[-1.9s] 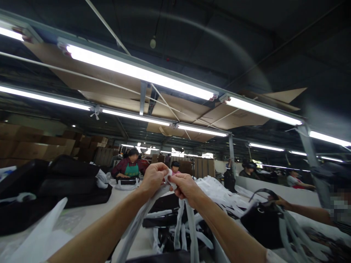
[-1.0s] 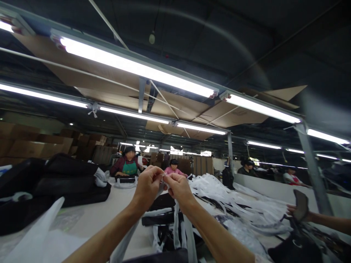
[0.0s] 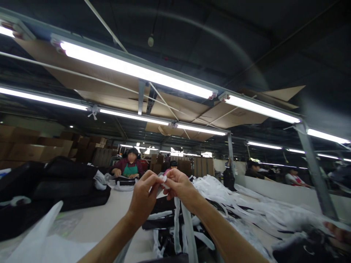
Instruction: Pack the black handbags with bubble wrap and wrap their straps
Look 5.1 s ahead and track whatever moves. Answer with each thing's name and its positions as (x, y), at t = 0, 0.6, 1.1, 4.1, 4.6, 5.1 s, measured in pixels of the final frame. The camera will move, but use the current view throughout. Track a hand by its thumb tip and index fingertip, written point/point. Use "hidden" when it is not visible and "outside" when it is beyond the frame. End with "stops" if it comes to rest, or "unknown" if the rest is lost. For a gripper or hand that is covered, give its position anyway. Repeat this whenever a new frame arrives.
black handbag with white-wrapped handles: (162, 261) outside outside outside outside outside
left hand: (159, 180)/(163, 187) (158, 173)/(161, 176) (165, 175)/(166, 173) outside/(134, 259) outside outside
right hand: (162, 177)/(166, 179) (164, 168)/(164, 172) (166, 165)/(170, 169) outside outside outside

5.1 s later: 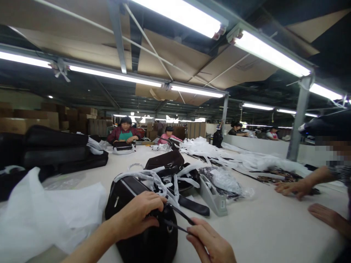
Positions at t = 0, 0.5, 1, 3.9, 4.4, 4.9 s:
black handbag with white-wrapped handles: (140, 221) (144, 219) (143, 214) hidden hidden (134, 214)
small white protective wrap sleeve: hidden hidden hidden hidden (215, 212) (214, 228)
left hand: (156, 223)/(160, 219) (159, 225)/(158, 216) (164, 217)/(171, 207) unknown
right hand: (190, 235)/(185, 236) (194, 233)/(189, 242) (197, 195)/(198, 201) (193, 204)/(191, 204) (215, 212)/(216, 221) (219, 232)/(211, 228)

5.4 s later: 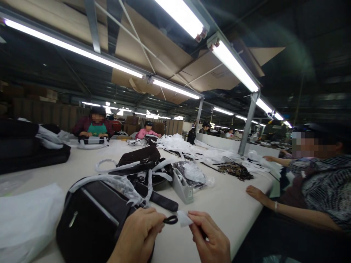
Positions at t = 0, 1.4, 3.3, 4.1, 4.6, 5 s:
black handbag with white-wrapped handles: (97, 223) (95, 227) (53, 243) (44, 250) (50, 229) (63, 221)
small white protective wrap sleeve: (185, 218) (173, 220) outside outside outside outside
right hand: (192, 222)/(186, 223) (182, 222)/(175, 218) outside outside/(18, 244) outside unknown

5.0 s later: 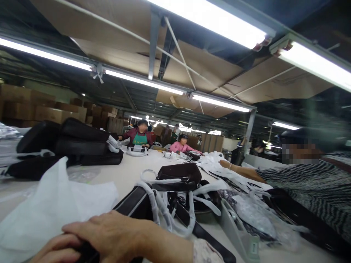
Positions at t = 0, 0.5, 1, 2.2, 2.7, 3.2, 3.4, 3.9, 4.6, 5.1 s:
black handbag with white-wrapped handles: (123, 223) (106, 247) (107, 250) (124, 238) (123, 245) stops
small white protective wrap sleeve: outside outside outside outside (39, 254) (46, 252) (43, 254) (48, 250) (69, 260) (64, 262)
left hand: (148, 208)/(138, 205) outside/(59, 239) outside/(45, 262) (62, 254)/(63, 255) (61, 258)/(61, 262) (69, 247)/outside (65, 243)/outside (73, 239)/outside (64, 259)/outside outside

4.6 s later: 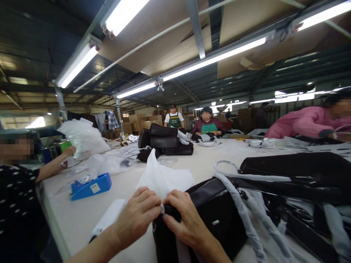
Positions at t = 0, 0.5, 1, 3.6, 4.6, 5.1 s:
black handbag with white-wrapped handles: (200, 221) (201, 223) (199, 223) (198, 231) (191, 240) (191, 238)
small white protective wrap sleeve: (162, 208) (161, 208) (139, 212) hidden (179, 222) (181, 218)
left hand: (159, 206)/(162, 213) (156, 208)/(156, 210) (157, 210)/(156, 206) (173, 212)/(168, 217) (180, 222)/(184, 238) (181, 221)/(183, 235)

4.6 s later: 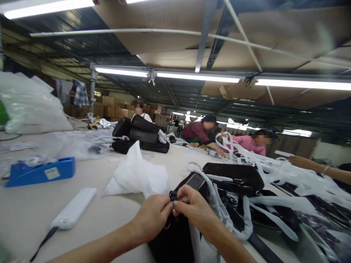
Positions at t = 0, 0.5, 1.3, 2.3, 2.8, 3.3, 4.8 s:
black handbag with white-wrapped handles: (181, 218) (179, 217) (180, 218) (183, 216) (184, 215) (185, 216) (184, 226)
left hand: (172, 206)/(173, 218) (173, 205)/(173, 216) (167, 216)/(172, 218) (162, 209)/(168, 216) (164, 209)/(168, 195) (164, 211)/(170, 200) (169, 202)/(170, 206)
right hand: (174, 205)/(177, 198) (173, 201)/(176, 198) (177, 203)/(176, 201) (169, 204)/(174, 197) (171, 202)/(174, 199) (174, 196)/(174, 198) (191, 246)/(183, 236)

